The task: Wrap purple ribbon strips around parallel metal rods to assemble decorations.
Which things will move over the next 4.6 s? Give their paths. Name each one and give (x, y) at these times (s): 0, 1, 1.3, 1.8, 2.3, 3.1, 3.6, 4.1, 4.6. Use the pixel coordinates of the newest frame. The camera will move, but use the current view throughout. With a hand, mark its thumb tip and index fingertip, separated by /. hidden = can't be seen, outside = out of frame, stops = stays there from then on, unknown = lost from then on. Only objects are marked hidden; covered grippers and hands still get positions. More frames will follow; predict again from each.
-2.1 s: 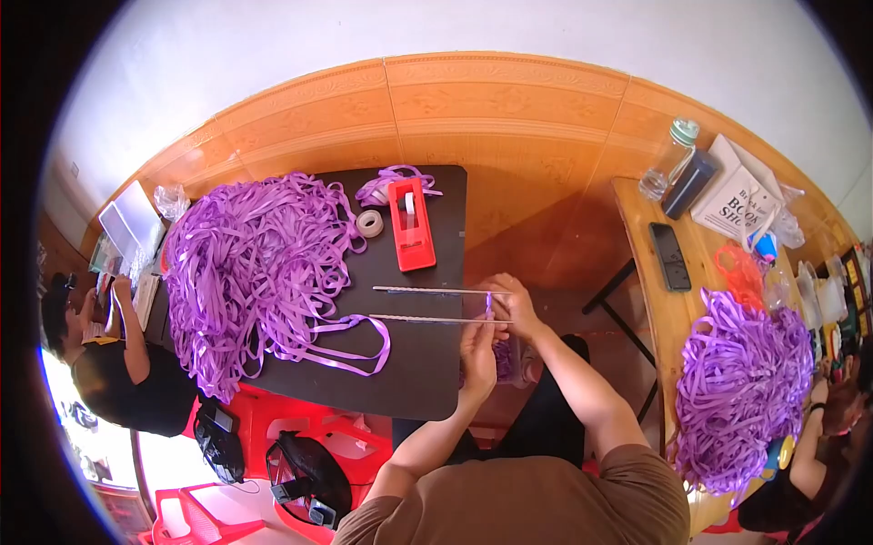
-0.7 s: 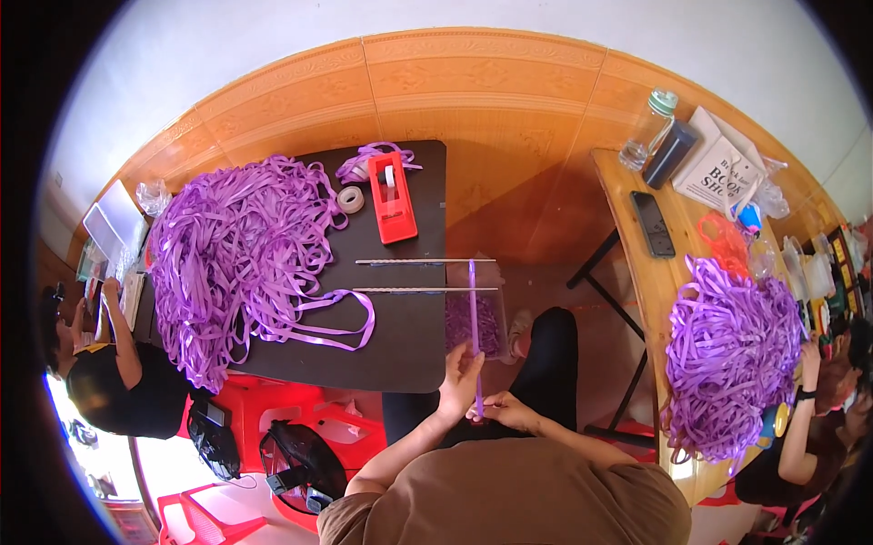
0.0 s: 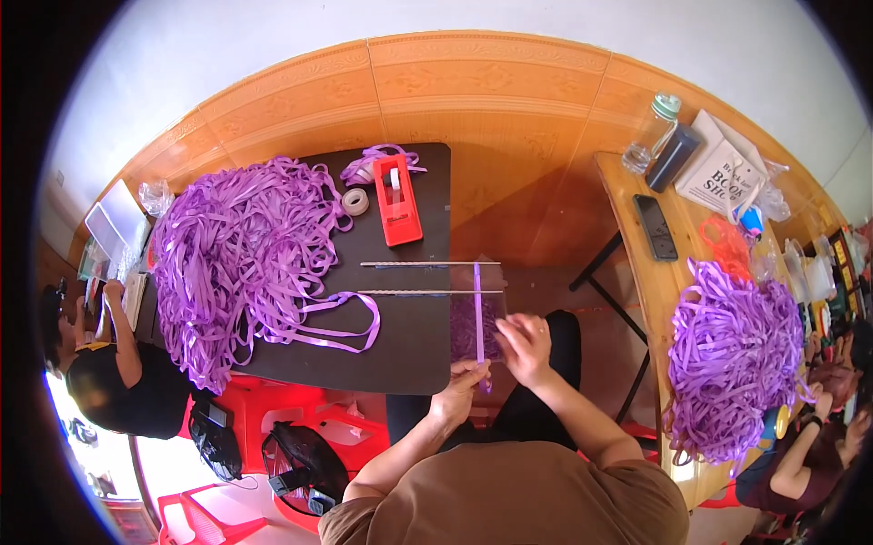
purple ribbon strip: (479, 322) (480, 268) (477, 240) (478, 281) (480, 283) (480, 306) (484, 309) (481, 262) (480, 278)
left hand: (481, 368)/(487, 367) (476, 370)/(492, 368) (490, 333)/(496, 320) (475, 273)/(462, 255) (481, 301)/(491, 299) (478, 369)/(490, 375) (488, 374)/(492, 366) (483, 308)/(480, 293) (480, 284)/(481, 271)
right hand: (502, 334)/(502, 323) (498, 241)/(488, 245) (470, 218)/(471, 229) (470, 269)/(466, 276) (485, 323)/(481, 327) (488, 348)/(480, 339) (485, 328)/(482, 316) (473, 247)/(478, 251) (484, 291)/(475, 290)

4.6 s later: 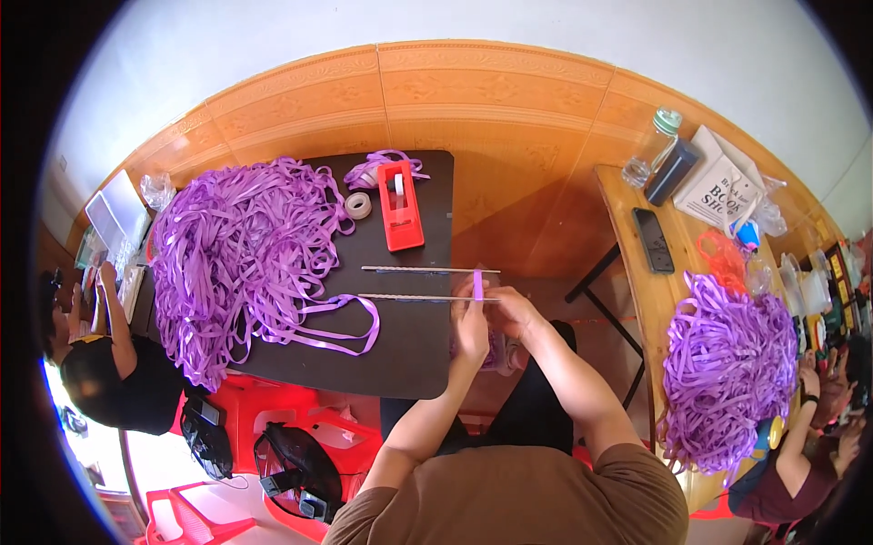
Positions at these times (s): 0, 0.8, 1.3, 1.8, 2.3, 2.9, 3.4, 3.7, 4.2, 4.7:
piece of clear tape: hidden hidden hidden hidden (403, 207) (406, 227) (421, 244) (474, 274) (476, 278) (477, 285)
left hand: (478, 292)/(479, 279) (475, 304)/(483, 304) (440, 290)/(486, 296) unknown
right hand: (481, 299)/(472, 298) (481, 311)/(475, 313) (500, 306)/(492, 310) (414, 206)/(419, 215) (400, 209)/(401, 214) (406, 233)/(411, 240) (430, 255)/(437, 258) (482, 284)/(489, 289) (481, 285)/(492, 289) (473, 289)/(496, 286)

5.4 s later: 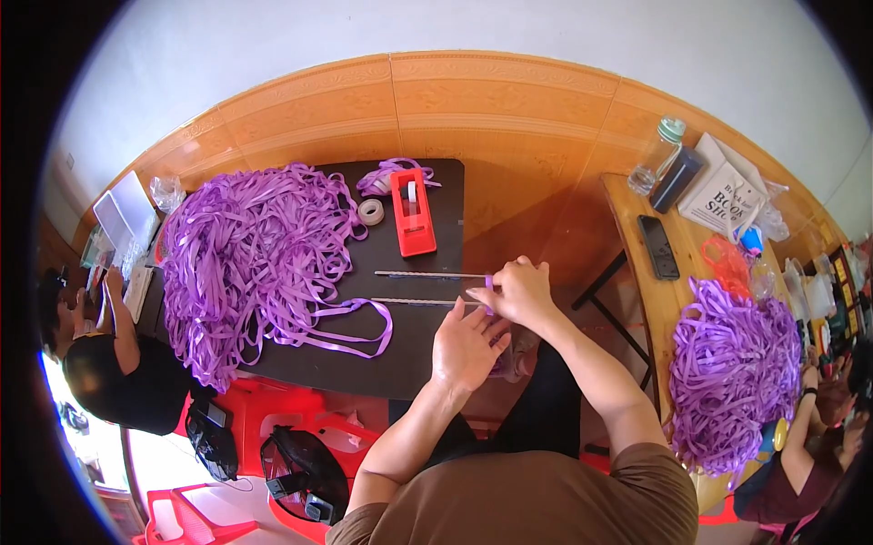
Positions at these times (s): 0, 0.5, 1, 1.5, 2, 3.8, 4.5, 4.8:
purple ribbon strip: (360, 339) (360, 339) (360, 339) (360, 339) (360, 339) (360, 339) (369, 336) (382, 331)
left hand: (459, 301)/(492, 304) (459, 301)/(497, 303) (456, 300)/(495, 302) (457, 301)/(497, 303) (457, 301)/(498, 303) (492, 310)/(507, 308) (354, 318)/(348, 305) (366, 314)/(363, 304)
right hand: (480, 293)/(501, 294) (517, 248)/(478, 263) (512, 271)/(498, 267) (493, 295)/(488, 275) (480, 289)/(469, 272) (497, 278)/(495, 276) (528, 299)/(531, 293) (522, 299)/(524, 294)

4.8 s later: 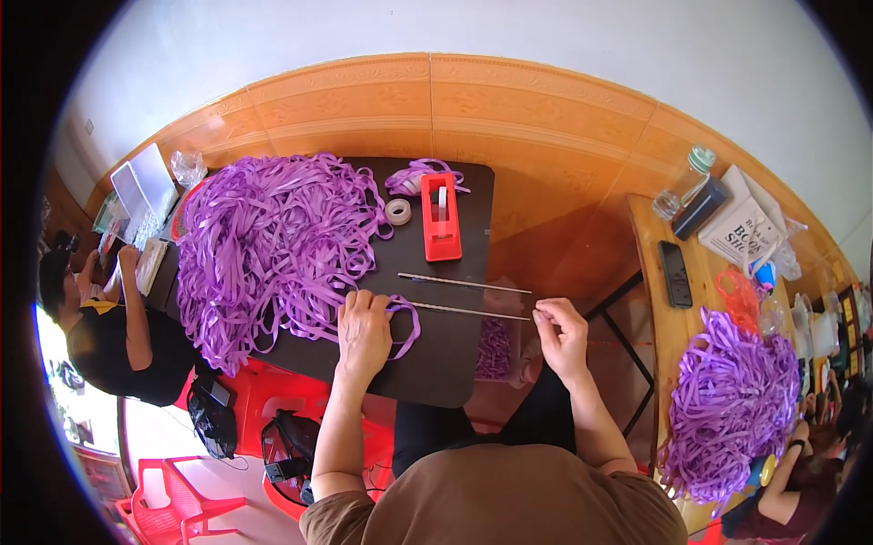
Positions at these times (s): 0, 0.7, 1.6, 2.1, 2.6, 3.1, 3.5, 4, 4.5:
purple ribbon strip: (400, 334) (279, 202) (314, 184) (383, 233) (410, 263) (513, 339) (552, 335) (528, 299) (521, 307)
left hand: (385, 316)/(383, 305) (262, 159)/(270, 146) (314, 158)/(323, 140) (379, 201)/(383, 192) (323, 251)/(321, 227) (520, 326)/(531, 320) (531, 332)/(539, 330) (505, 256)/(523, 262) (511, 267)/(527, 237)
right hand: (539, 315)/(542, 310) (539, 349)/(542, 346) (529, 342)/(530, 338) (385, 236)/(390, 210) (474, 271)/(469, 275) (543, 324)/(537, 326) (608, 321)/(606, 311) (562, 338)/(566, 331) (521, 374)/(524, 370)

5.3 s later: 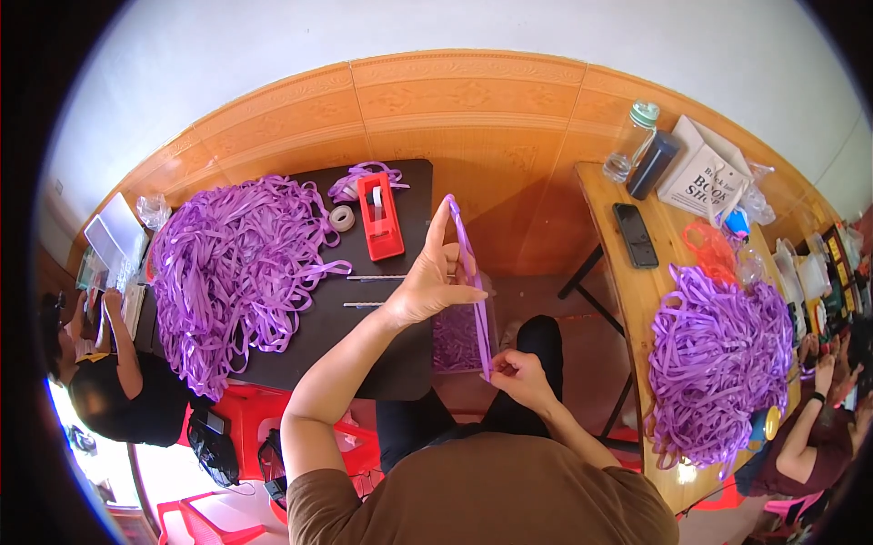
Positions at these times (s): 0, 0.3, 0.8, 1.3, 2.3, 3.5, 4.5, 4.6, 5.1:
purple ribbon strip: (475, 286) (477, 282) (476, 285) (490, 311) (476, 352) (488, 349) (462, 278) (461, 284) (464, 309)
left hand: (482, 295)/(446, 202) (476, 284)/(446, 200) (470, 266)/(447, 205) (465, 275)/(479, 269) (474, 330)/(484, 331) (470, 349)/(476, 354) (469, 298)/(469, 290) (466, 301)/(466, 292) (474, 345)/(479, 343)
right hand: (488, 376)/(491, 372) (494, 370)/(494, 365) (497, 369)/(500, 364) (509, 365)/(514, 363) (491, 329)/(489, 323) (510, 333)/(505, 319) (468, 260)/(461, 254) (464, 270)/(458, 262) (458, 334)/(457, 340)

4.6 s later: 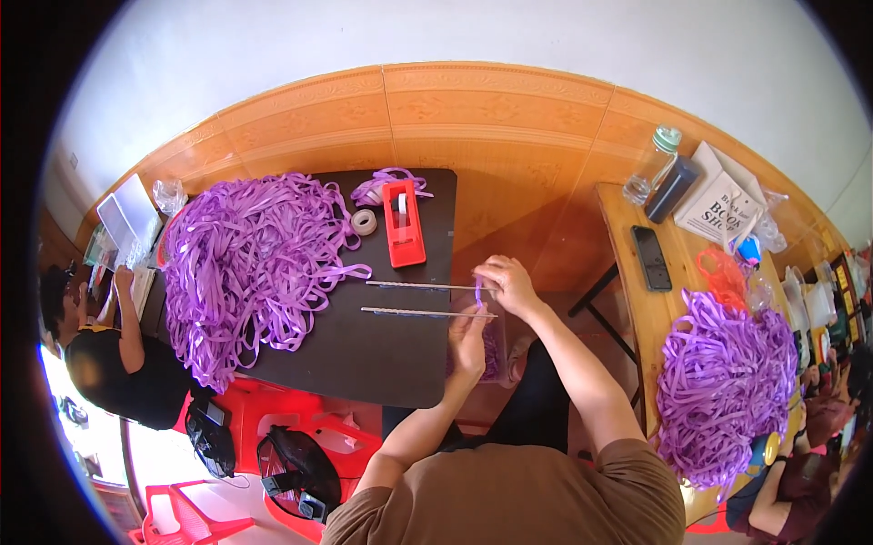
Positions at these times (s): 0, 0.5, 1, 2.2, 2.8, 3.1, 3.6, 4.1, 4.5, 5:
purple ribbon strip: (479, 296) (479, 320) (476, 341) (476, 355) (476, 354) (478, 357) (479, 355) (478, 351) (477, 346) (478, 341)
left hand: (482, 313)/(484, 304) (487, 357)/(492, 355) (475, 397)/(483, 397) (473, 419)/(464, 415) (475, 425)/(473, 426) (481, 390)/(478, 387) (479, 358)/(469, 333) (479, 363)/(489, 357) (475, 369)/(486, 365) (475, 375)/(489, 376)
right hand: (483, 282)/(477, 273) (471, 344)/(469, 351) (469, 410)/(463, 404) (469, 434)/(467, 434) (469, 434)/(467, 433) (472, 435)/(470, 435) (475, 438)/(471, 437) (481, 430)/(475, 427) (497, 345)/(491, 332) (481, 361)/(474, 337)

